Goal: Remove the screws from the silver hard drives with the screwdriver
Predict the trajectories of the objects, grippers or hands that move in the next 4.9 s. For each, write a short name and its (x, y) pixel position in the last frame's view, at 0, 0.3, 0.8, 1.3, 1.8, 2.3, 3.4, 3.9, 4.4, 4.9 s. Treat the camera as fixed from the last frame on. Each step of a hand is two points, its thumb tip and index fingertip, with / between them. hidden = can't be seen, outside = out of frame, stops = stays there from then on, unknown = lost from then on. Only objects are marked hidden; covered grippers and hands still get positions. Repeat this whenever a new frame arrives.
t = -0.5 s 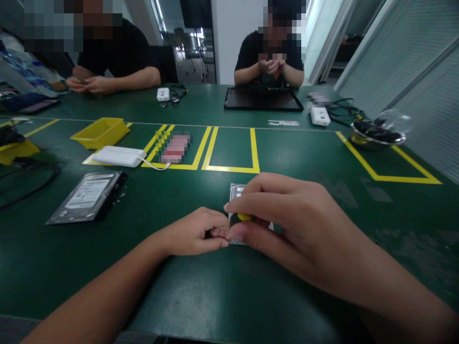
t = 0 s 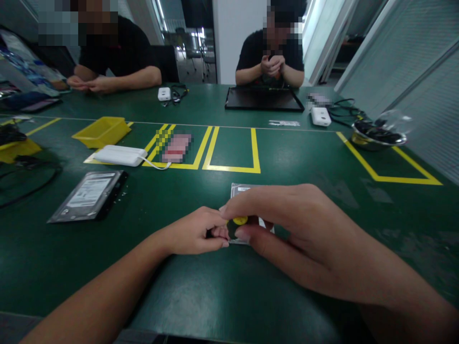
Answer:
black and yellow screwdriver: (236, 226) (237, 225) (231, 230) (235, 230) (234, 229) (233, 221) (229, 233) (234, 224) (226, 226) (228, 232)
right hand: (249, 228)/(225, 227) (240, 229)/(224, 232) (249, 226)/(222, 227) (242, 234)/(224, 233) (255, 219)/(227, 226) (250, 223)/(222, 215) (243, 231)/(218, 231) (212, 237)/(231, 227) (229, 230)/(224, 231) (243, 225)/(225, 236)

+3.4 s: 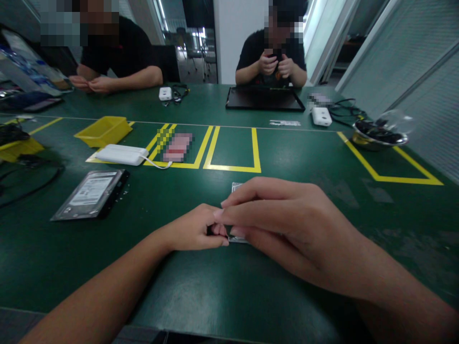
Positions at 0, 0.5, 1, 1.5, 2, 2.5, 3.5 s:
black and yellow screwdriver: (230, 229) (235, 221) (228, 223) (229, 228) (231, 230) (236, 214) (238, 217)
right hand: (244, 227)/(219, 228) (213, 234)/(232, 225) (231, 227)/(225, 228) (244, 221)/(226, 232) (255, 221)/(218, 225) (215, 217)/(243, 215) (239, 223)/(225, 209)

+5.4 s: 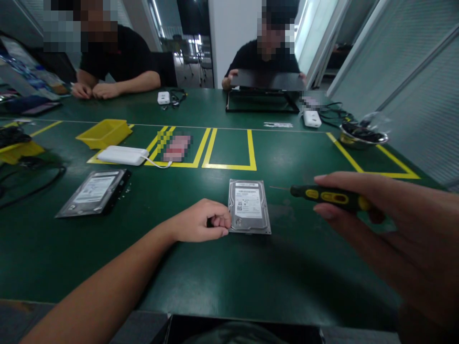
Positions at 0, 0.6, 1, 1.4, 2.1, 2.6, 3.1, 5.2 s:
black and yellow screwdriver: (324, 195) (353, 209) (356, 209) (359, 207) (333, 208) (316, 198) (318, 192) (316, 191)
left hand: (226, 232)/(229, 231) (224, 231)/(229, 234) (226, 231)/(229, 233) (226, 232)/(230, 231) (236, 236)/(237, 229) (249, 242)/(261, 227) (256, 238)/(259, 231) (266, 233)/(258, 229)
right hand: (322, 211)/(319, 182) (359, 215)/(363, 203) (361, 215)/(364, 204) (363, 213)/(369, 202) (333, 216)/(336, 202) (321, 211)/(323, 196) (324, 202)/(329, 208) unknown

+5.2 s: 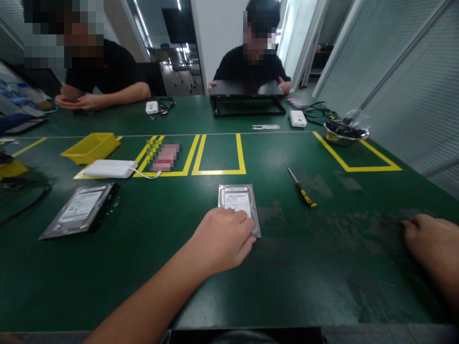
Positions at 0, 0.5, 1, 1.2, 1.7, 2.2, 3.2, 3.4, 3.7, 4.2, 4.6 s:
left hand: (253, 237)/(245, 234) (253, 231)/(245, 232) (253, 231)/(246, 232) (253, 228)/(245, 230) (255, 227)/(260, 217) (258, 230)/(264, 224) (244, 217)/(248, 212) (243, 214)/(245, 214) (246, 217)/(249, 218) (259, 231)/(259, 232) (260, 234)/(260, 236)

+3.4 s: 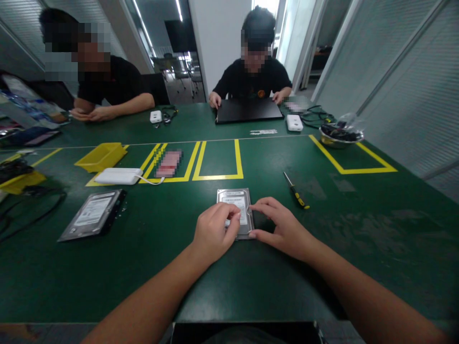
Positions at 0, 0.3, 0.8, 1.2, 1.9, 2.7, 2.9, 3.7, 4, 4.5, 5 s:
black and yellow screwdriver: (296, 193) (296, 193) (296, 193) (296, 193) (296, 193) (296, 193) (298, 193) (306, 195) (303, 196) (301, 195) (284, 212)
left hand: (237, 216)/(239, 216) (240, 219)/(242, 220) (251, 232)/(252, 234) (253, 235)/(253, 237) (256, 237)/(255, 239) (254, 237)/(255, 237) (255, 238)/(255, 237) (253, 240)/(250, 237) (253, 240)/(248, 238) (253, 242)/(248, 239) (252, 239)/(247, 239)
right hand: (252, 233)/(248, 209) (254, 246)/(248, 208) (254, 241)/(246, 213) (253, 240)/(245, 213) (255, 238)/(247, 213) (294, 201)/(299, 192) (294, 201)/(299, 193) (334, 169)/(314, 175) (319, 177)/(301, 174) (318, 173)/(305, 179) (287, 212)/(285, 196)

